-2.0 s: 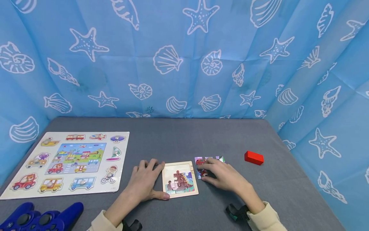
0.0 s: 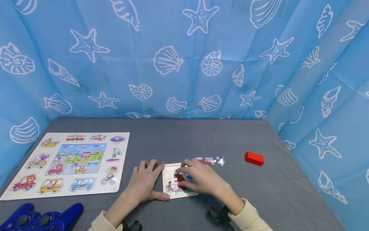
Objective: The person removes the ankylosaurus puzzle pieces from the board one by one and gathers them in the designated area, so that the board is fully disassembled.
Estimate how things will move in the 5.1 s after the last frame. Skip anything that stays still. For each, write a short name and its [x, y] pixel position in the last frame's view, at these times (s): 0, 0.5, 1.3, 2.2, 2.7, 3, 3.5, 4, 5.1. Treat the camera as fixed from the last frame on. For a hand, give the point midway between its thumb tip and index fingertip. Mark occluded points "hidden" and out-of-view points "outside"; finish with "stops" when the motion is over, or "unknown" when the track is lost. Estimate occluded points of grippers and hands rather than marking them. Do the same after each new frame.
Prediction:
dark red dinosaur body puzzle piece: [179, 178] [180, 180] [180, 180] [180, 179] [180, 180] [180, 180] [181, 180] [181, 180] [192, 180]
right hand: [182, 179] [178, 183] [179, 184] [179, 182] [178, 182] [178, 182] [179, 183] [181, 183] [193, 183]

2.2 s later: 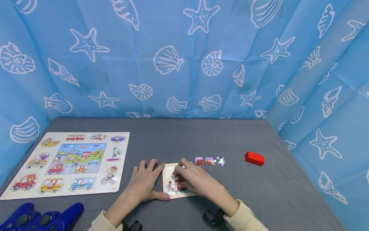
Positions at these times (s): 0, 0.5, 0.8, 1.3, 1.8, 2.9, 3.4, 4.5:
dark red dinosaur body puzzle piece: [180, 179] [180, 180] [181, 180] [181, 180] [181, 180] [192, 180] [204, 174] [212, 171]
right hand: [179, 182] [178, 182] [178, 182] [179, 183] [181, 183] [193, 183] [205, 176] [213, 172]

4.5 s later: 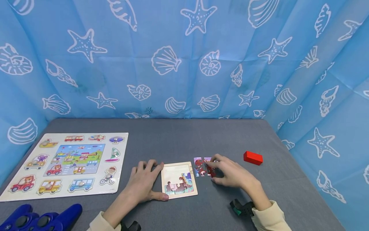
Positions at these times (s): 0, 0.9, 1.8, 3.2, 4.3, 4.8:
right hand: [212, 172] [212, 174] [206, 170] [187, 181] [189, 182] [193, 178]

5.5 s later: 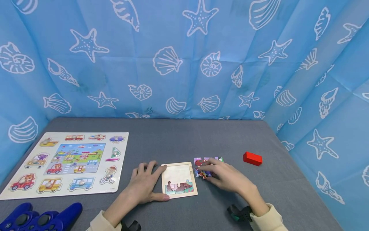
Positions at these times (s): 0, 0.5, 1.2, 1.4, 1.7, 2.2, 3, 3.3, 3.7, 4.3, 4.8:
blue and orange edge puzzle piece: [206, 175] [219, 171] [223, 171] stops
right hand: [206, 176] [219, 173] [224, 173] [223, 174] [223, 173] [223, 171] [196, 175] [184, 178] [171, 190] stops

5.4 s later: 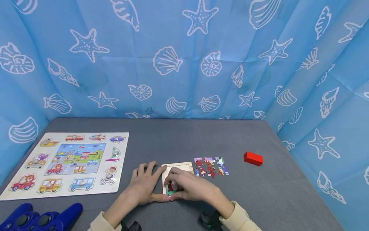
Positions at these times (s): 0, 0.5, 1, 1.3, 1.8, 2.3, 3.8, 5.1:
green corner puzzle piece with red patch: [171, 189] [173, 188] [173, 188] [173, 189] [173, 187] [180, 185] [203, 183] [201, 185]
right hand: [171, 194] [172, 192] [172, 193] [172, 193] [170, 190] [179, 185] [204, 185] [190, 188]

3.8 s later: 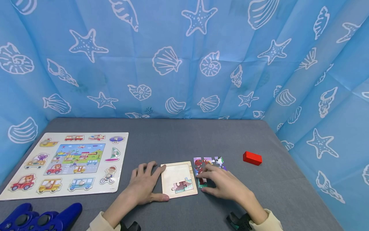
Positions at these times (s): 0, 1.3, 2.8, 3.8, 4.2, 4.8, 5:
red and green dinosaur leg puzzle piece: [179, 187] [179, 187] [180, 188] [181, 190] [187, 187] [203, 185] [208, 184]
right hand: [203, 184] [189, 187] [179, 192] [181, 195] [188, 192] [202, 188] [207, 188]

